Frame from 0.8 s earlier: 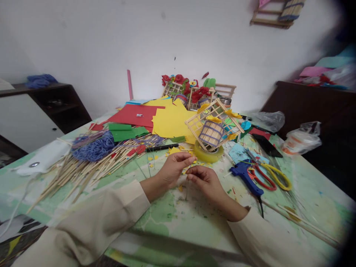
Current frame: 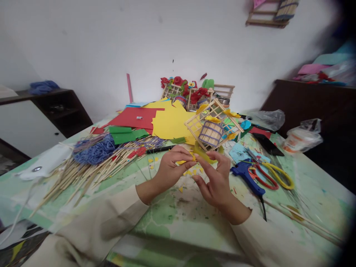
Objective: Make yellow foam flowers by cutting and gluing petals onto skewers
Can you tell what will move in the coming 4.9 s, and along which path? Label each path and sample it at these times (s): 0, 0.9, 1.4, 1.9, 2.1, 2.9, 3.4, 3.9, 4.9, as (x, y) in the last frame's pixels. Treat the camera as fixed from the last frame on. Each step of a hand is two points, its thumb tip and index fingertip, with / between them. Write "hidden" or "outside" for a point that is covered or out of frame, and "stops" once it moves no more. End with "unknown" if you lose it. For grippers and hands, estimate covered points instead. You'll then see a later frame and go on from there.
right hand: (195, 175)/(195, 156) (195, 178)/(194, 161) (196, 177)/(194, 160) (199, 176)/(198, 160) (199, 177)/(196, 162) (200, 178)/(197, 165) (201, 179)/(198, 166) (199, 181)/(195, 166) (199, 178)/(197, 162)

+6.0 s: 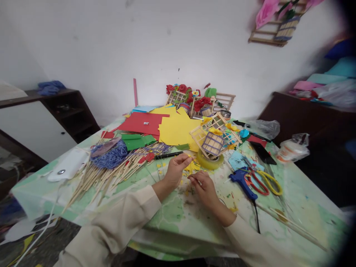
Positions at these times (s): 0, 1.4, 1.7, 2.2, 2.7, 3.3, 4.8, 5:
thin wire stem with yellow tip: (184, 162) (162, 150) (166, 151) (173, 156) (173, 156) (177, 161) (163, 151) (163, 152)
yellow foam petal: hidden (183, 165) (184, 166) (189, 167) (183, 173) (178, 184) stops
left hand: (192, 160)/(191, 161) (167, 143)/(166, 144) (174, 148)/(172, 150) (179, 154)/(177, 156) (179, 154)/(177, 156) (182, 160)/(181, 161) (169, 147)/(168, 148) (168, 147)/(168, 148)
right hand: (191, 177)/(187, 181) (185, 168)/(187, 169) (185, 170)/(186, 172) (195, 166)/(192, 166) (194, 171)/(187, 170) (197, 175)/(187, 167) (171, 189)/(171, 178) (179, 179)/(181, 167)

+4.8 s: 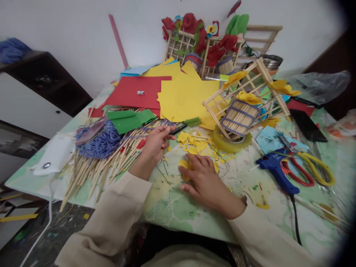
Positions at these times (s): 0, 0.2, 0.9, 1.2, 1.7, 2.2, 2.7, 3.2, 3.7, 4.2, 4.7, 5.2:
thin wire stem with yellow tip: (166, 135) (166, 136) (166, 135) (166, 135) (163, 134) (162, 133) (163, 133) (163, 132) (162, 133) (166, 135) (168, 137) (175, 139)
left hand: (174, 128)/(172, 129) (172, 128)/(172, 129) (173, 128)/(173, 129) (173, 128)/(173, 129) (171, 126)/(171, 128) (168, 126)/(169, 127) (169, 126)/(169, 127) (170, 126)/(169, 128) (170, 126)/(169, 128) (173, 130)/(174, 131) (176, 131)/(176, 133) (181, 135)/(181, 136)
right hand: (180, 186)/(179, 169) (190, 171)/(192, 154) (193, 171)/(193, 156) (191, 172)/(191, 160) (190, 152)/(191, 146) (194, 153)/(199, 141) (191, 153)/(196, 141) (200, 152)/(200, 149) (231, 157)/(218, 149) (224, 165)/(214, 154) (227, 169)/(214, 156) (262, 170)/(270, 154)

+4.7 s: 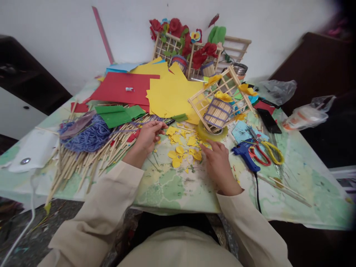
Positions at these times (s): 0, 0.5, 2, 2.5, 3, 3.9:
thin wire stem with yellow tip: (157, 130) (164, 131) (168, 138) (190, 156) (187, 154) (189, 152)
blue hot glue gun: (245, 154) (244, 151) (248, 153) hidden hidden (218, 161)
left hand: (165, 124)/(165, 126) (169, 127)/(169, 128) (176, 139)/(175, 139) (196, 153)/(193, 156) (194, 150)/(192, 151) (194, 151)/(191, 151)
right hand: (208, 156)/(198, 146) (234, 155)/(240, 142) (260, 150)/(237, 153) unknown

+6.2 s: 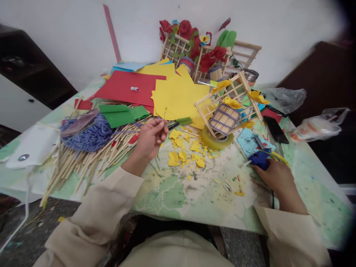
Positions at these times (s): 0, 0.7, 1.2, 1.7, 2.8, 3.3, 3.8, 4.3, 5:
thin wire stem with yellow tip: (163, 123) (171, 131) (181, 140) (188, 148) (190, 151) (192, 155) stops
small yellow foam strip: hidden hidden (193, 148) (193, 150) (196, 152) (200, 148) (202, 147) (201, 148) (204, 147)
left hand: (166, 124)/(167, 123) (175, 130)/(175, 130) (185, 139)/(185, 139) (192, 146)/(191, 151) (194, 150)/(194, 155) (196, 154)/(192, 156) stops
right hand: (254, 165)/(264, 169) (200, 156)/(197, 157) (195, 149)/(195, 150) (195, 152)/(195, 149) (199, 151)/(197, 151) (203, 148)/(202, 148) (204, 146)/(204, 147) (203, 147)/(205, 147) (205, 147)/(209, 144)

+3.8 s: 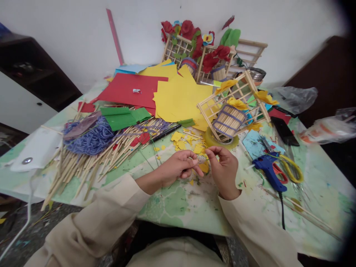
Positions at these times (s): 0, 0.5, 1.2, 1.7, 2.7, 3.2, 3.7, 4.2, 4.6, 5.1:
thin wire stem with yellow tip: (196, 161) (197, 162) (196, 160) (172, 133) (153, 121) (183, 149) (187, 152) (188, 155) stops
small yellow foam strip: (205, 151) (205, 152) (208, 151) (210, 146) (197, 151) (188, 154) (192, 153) (192, 155) (201, 150) (193, 157)
left hand: (200, 160)/(196, 162) (201, 161)/(197, 162) (200, 158)/(196, 161) (175, 131)/(177, 137) (156, 118)/(159, 123) (187, 145)/(189, 152) (192, 149)/(190, 154) (193, 154)/(192, 158) (194, 151)/(195, 157) (195, 154)/(191, 154)
right hand: (208, 150)/(208, 151) (207, 151)/(208, 151) (209, 151)/(212, 148) (212, 148)/(210, 145) (164, 143)/(162, 147) (195, 155)/(187, 154) (198, 156)/(190, 154) (197, 157)/(191, 157) (203, 152)/(202, 152) (196, 157)/(194, 160)

